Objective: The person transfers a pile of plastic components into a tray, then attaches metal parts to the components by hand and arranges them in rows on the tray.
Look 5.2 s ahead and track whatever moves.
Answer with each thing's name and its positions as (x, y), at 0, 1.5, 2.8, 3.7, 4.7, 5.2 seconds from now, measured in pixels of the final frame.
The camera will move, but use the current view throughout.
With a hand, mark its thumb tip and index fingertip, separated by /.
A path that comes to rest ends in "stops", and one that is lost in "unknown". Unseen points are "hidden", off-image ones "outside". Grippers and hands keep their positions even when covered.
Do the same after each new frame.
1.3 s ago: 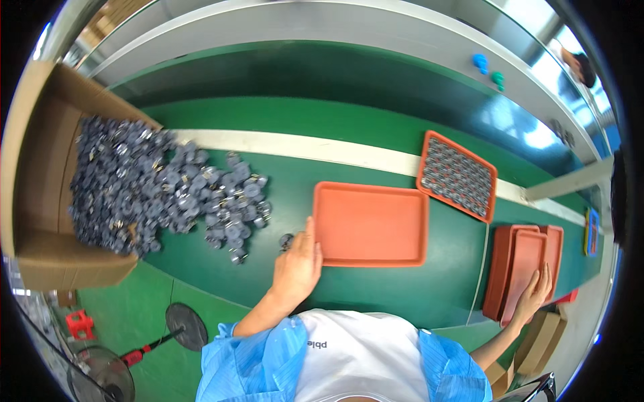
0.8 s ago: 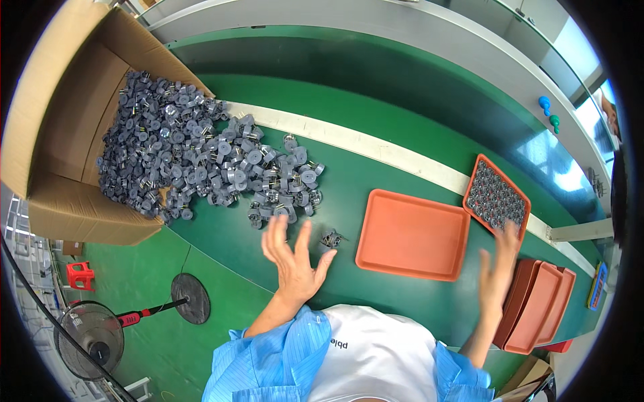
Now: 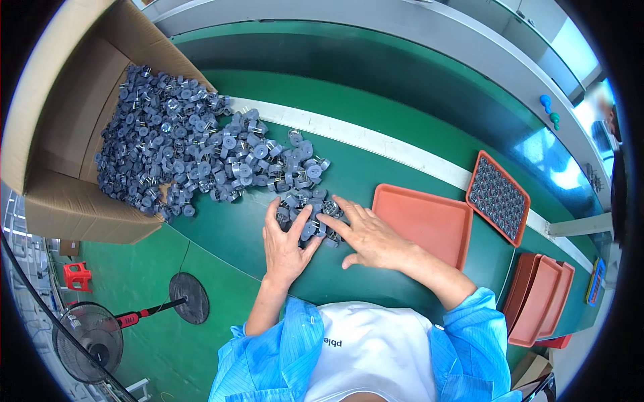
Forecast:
orange plastic tray: (421, 227) (421, 227) (421, 227) (421, 227) (421, 227) (417, 247)
left hand: (317, 236)/(309, 209) outside outside (455, 374)/(438, 366) (376, 235)/(385, 206) (363, 237)/(371, 203)
right hand: (347, 261)/(324, 214) outside outside (492, 393)/(476, 392) (524, 309)/(519, 318) (407, 244)/(404, 222)

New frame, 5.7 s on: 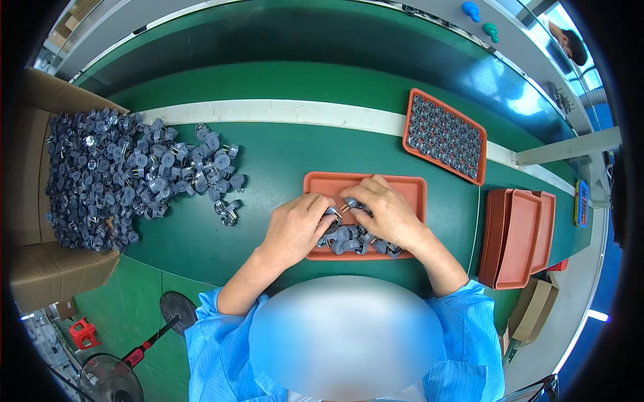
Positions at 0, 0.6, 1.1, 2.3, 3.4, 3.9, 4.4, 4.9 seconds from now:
grey round plug component: (331, 211) (329, 191) (328, 189) (321, 187) (321, 187) (320, 187) hidden hidden
grey round plug component: (351, 203) (364, 193) (346, 195) (338, 188) (337, 187) (335, 187) (335, 188) hidden
grey round plug component: hidden hidden hidden hidden hidden (383, 204) (376, 193) (355, 189)
left hand: (331, 219)/(329, 208) (323, 199)/(331, 184) (320, 207)/(327, 199) (319, 200)/(320, 193) (322, 198)/(318, 181) (335, 201)/(334, 169) (347, 199)/(345, 173) (348, 201)/(350, 173)
right hand: (358, 212)/(346, 193) (375, 201)/(370, 186) (353, 207)/(358, 191) (350, 199)/(350, 194) (344, 198)/(342, 192) (384, 194)/(383, 184) (383, 204)/(378, 196) (370, 197)/(364, 191)

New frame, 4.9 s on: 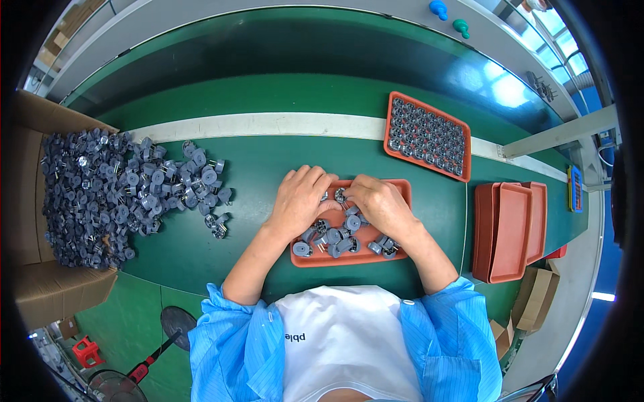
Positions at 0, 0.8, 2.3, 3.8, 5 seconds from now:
grey round plug component: hidden (362, 221) (362, 197) hidden (350, 193)
grey round plug component: hidden hidden hidden (352, 193) (365, 193)
left hand: (336, 207)/(335, 179) (335, 205)/(336, 178) (335, 207)/(336, 177) (353, 200)/(355, 175) (359, 252)/(368, 229)
right hand: (357, 201)/(351, 196) (359, 199)/(354, 194) (374, 201)/(372, 194) (378, 231)/(376, 225) (398, 215)/(398, 207)

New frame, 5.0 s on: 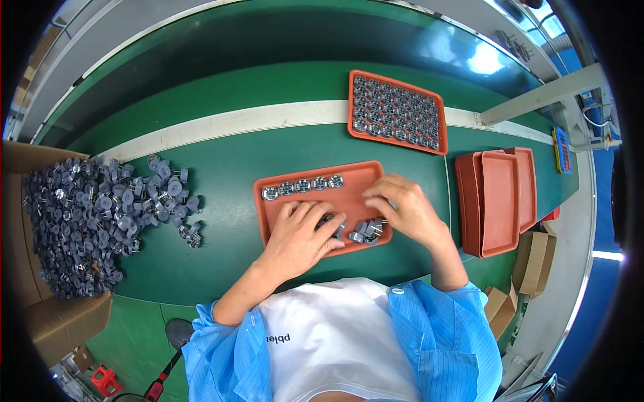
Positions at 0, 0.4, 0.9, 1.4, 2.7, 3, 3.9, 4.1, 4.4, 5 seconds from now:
grey round plug component: (374, 228) (370, 227) (365, 194) (361, 184) (352, 178) stops
grey round plug component: (370, 238) (370, 238) (370, 238) (370, 238) (368, 205) (365, 207) (364, 208) (364, 206) (363, 197) (368, 174)
left hand: (338, 243)/(344, 218) (349, 259)/(370, 234) (344, 252)/(360, 229) (344, 250)/(362, 229) (344, 252)/(355, 228) (343, 251)/(356, 227) (344, 233)/(342, 203) (343, 240)/(345, 207) (344, 253)/(347, 218) (329, 237)/(336, 211)
right hand: (374, 200)/(372, 191) (381, 229)/(377, 218) (369, 200)/(368, 194) (368, 196)/(365, 189) (374, 221)/(367, 207) (375, 221)/(374, 213) (374, 211)/(369, 199) (371, 218)/(366, 210) (375, 198)/(376, 195) (368, 175)/(371, 170)

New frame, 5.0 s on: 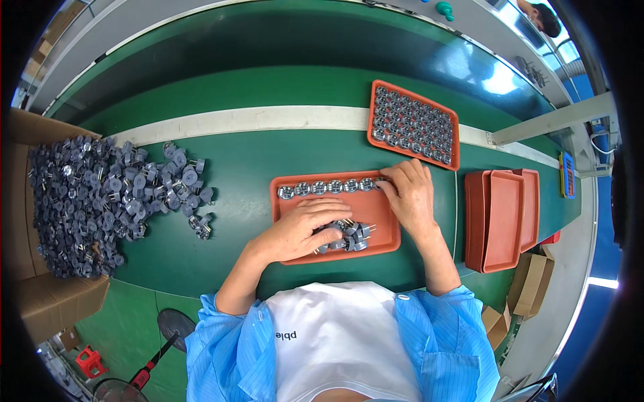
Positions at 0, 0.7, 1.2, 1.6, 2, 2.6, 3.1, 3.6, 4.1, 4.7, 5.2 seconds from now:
grey round plug component: hidden (292, 244) (295, 225) (307, 229) (304, 224) (299, 217) (289, 212) (288, 205) stops
grey round plug component: hidden (323, 238) (312, 224) (318, 227) (321, 218) (319, 215) (311, 210) (303, 204) stops
left hand: (340, 239)/(348, 215) (294, 253)/(298, 233) (297, 235)/(302, 212) (300, 234)/(318, 212) (297, 228)/(308, 219) (298, 230)/(295, 225) (292, 222)/(290, 216) (290, 216)/(289, 210) (298, 219)/(285, 196) (330, 254)/(329, 233) (314, 243)/(317, 231)
right hand: (382, 182)/(386, 178) (331, 247)/(327, 233) (308, 234)/(311, 220) (324, 221)/(321, 216) (330, 216)/(330, 212) (328, 222)/(327, 216) (320, 218)/(319, 212) (316, 213)/(313, 207) (347, 237)/(342, 217) (335, 232)/(331, 217) (334, 228)/(320, 221)

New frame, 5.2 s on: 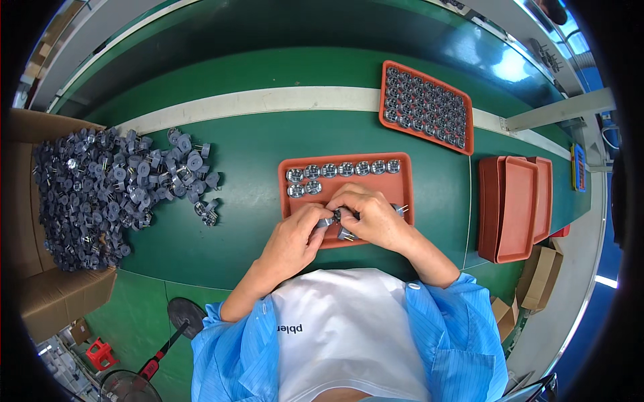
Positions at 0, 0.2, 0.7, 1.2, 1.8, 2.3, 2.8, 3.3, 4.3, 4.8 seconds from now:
grey round plug component: (337, 215) (342, 204) (343, 198) (336, 211) (331, 184) stops
grey round plug component: (324, 222) (316, 217) (326, 217) (323, 219) (320, 221) (322, 221) (328, 223) (350, 185) stops
grey round plug component: hidden hidden hidden hidden hidden hidden hidden (362, 208) (376, 201) (368, 187)
left hand: (324, 229)/(327, 216) (322, 226)/(326, 209) (321, 233)/(339, 218) (321, 236)/(339, 221) (322, 227)/(326, 211) (321, 227)/(319, 207) (328, 229)/(325, 215) (355, 252)/(358, 218) (368, 249)/(375, 220) (365, 247)/(375, 220)
right hand: (345, 213)/(331, 206) (349, 204)/(332, 198) (352, 190)/(342, 184) (344, 212)/(343, 205) (340, 200)/(338, 192) (327, 232)/(332, 216) (336, 222)/(340, 217) (360, 184)/(362, 181) (388, 208)/(384, 203) (375, 198)/(373, 191)

